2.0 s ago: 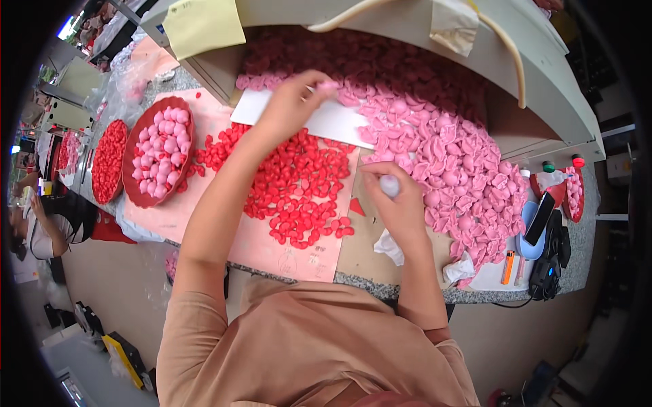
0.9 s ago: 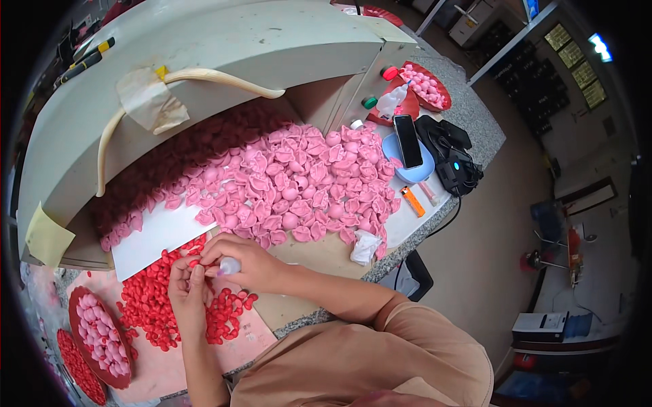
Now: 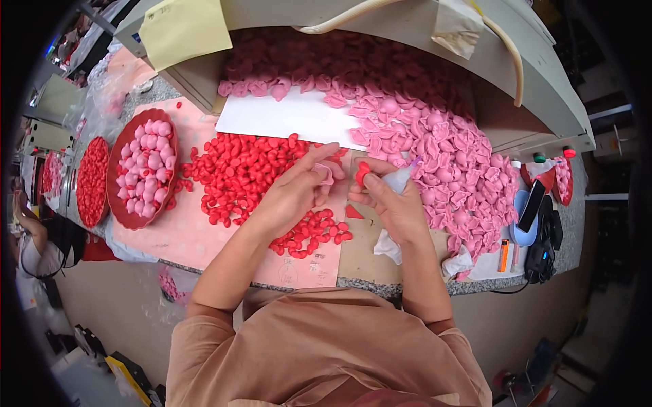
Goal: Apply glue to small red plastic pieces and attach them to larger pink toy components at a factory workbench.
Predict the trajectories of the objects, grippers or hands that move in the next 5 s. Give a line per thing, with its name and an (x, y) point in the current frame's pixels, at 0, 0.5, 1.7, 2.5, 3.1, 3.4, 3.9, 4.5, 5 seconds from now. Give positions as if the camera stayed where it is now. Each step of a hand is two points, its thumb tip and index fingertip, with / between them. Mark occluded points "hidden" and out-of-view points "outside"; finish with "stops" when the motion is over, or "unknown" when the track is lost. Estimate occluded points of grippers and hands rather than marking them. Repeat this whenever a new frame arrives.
small glue bottle with purple nozzle: (397, 180) (397, 180) (377, 189) (390, 184) (382, 188) (360, 189) (365, 191) (369, 192) (384, 191)
pink plastic toy shell: (324, 174) (327, 166) (336, 169) (348, 171) (344, 175) (325, 176) (331, 179) (339, 183) (349, 177)
small red plastic piece: (362, 174) (363, 172) (348, 175) (363, 177) (358, 176) (339, 179) (346, 182) (349, 184) (364, 180)
left hand: (320, 168)/(332, 147) (327, 164)/(333, 155) (331, 175)/(338, 155) (345, 180)/(351, 165) (338, 180)/(347, 169) (321, 178)/(330, 167) (325, 182)/(339, 172) (332, 182)/(349, 174) (345, 181)/(361, 181)
right hand: (367, 178)/(358, 163) (372, 175)/(363, 161) (349, 184)/(348, 166) (362, 180)/(356, 168) (354, 182)/(348, 170) (340, 185)/(331, 175) (343, 189)/(334, 179) (345, 191)/(340, 185) (358, 184)/(352, 177)

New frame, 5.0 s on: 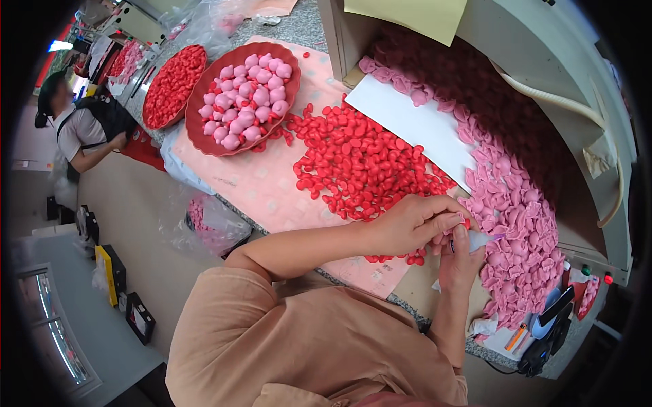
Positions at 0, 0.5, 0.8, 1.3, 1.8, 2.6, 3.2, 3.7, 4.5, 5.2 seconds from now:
small glue bottle with purple nozzle: (475, 240) (485, 238) (481, 236) (477, 230) (506, 232) (493, 239) (491, 238) (489, 237) (491, 238) (494, 242)
pink plastic toy shell: (458, 215) (469, 215) (468, 220) (447, 186) (453, 209) (448, 212) (447, 212) (446, 213) (448, 212) (454, 204)
small red plastic piece: (467, 223) (475, 222) (472, 225) (440, 198) (443, 213) (441, 205) (441, 205) (441, 204) (441, 203) (446, 206)
left hand: (457, 218)/(465, 223) (461, 228)/(477, 211) (455, 237)/(475, 207) (431, 170)/(455, 179) (444, 190)/(458, 197) (440, 190)/(455, 200) (440, 191)/(454, 202) (440, 190)/(454, 203) (442, 190)/(457, 202) (444, 196)/(456, 188)
right hand: (459, 224)/(454, 213) (474, 220)/(463, 212) (473, 224)/(453, 212) (471, 224)/(474, 215) (518, 238)/(503, 230) (491, 239)/(498, 236) (485, 236)/(494, 234) (484, 235)/(493, 233) (486, 236)/(497, 234) (480, 237)/(496, 234)

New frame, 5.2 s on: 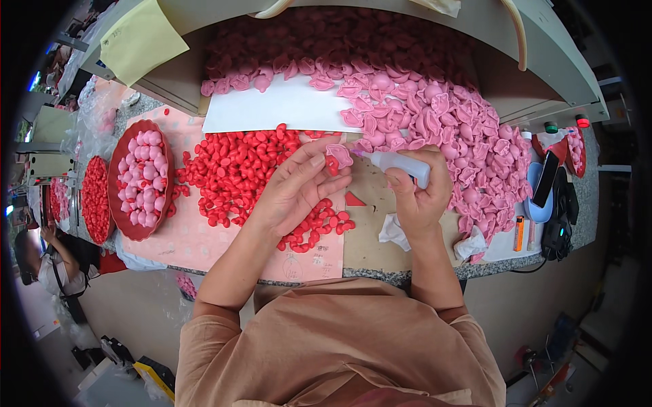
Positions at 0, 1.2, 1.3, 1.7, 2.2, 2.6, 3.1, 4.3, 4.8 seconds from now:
right hand: (379, 172)/(401, 157) (384, 168)/(407, 153) (382, 168)/(407, 153) (379, 170)/(406, 153) (378, 174)/(403, 156) (376, 174)/(399, 159) (387, 172)/(404, 160) (392, 164)/(403, 155) (387, 166)/(400, 155)

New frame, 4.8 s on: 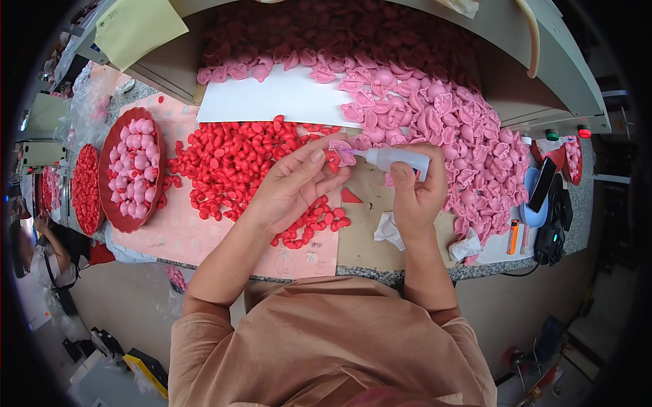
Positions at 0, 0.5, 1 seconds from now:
pink plastic toy shell: (342, 153) (336, 147) (329, 140)
small red plastic piece: (332, 160) (325, 154) (319, 147)
left hand: (319, 151)/(339, 136) (313, 146)/(335, 132) (304, 141)/(324, 126)
right hand: (388, 164)/(402, 153) (401, 161)/(411, 153) (393, 161)/(403, 154)

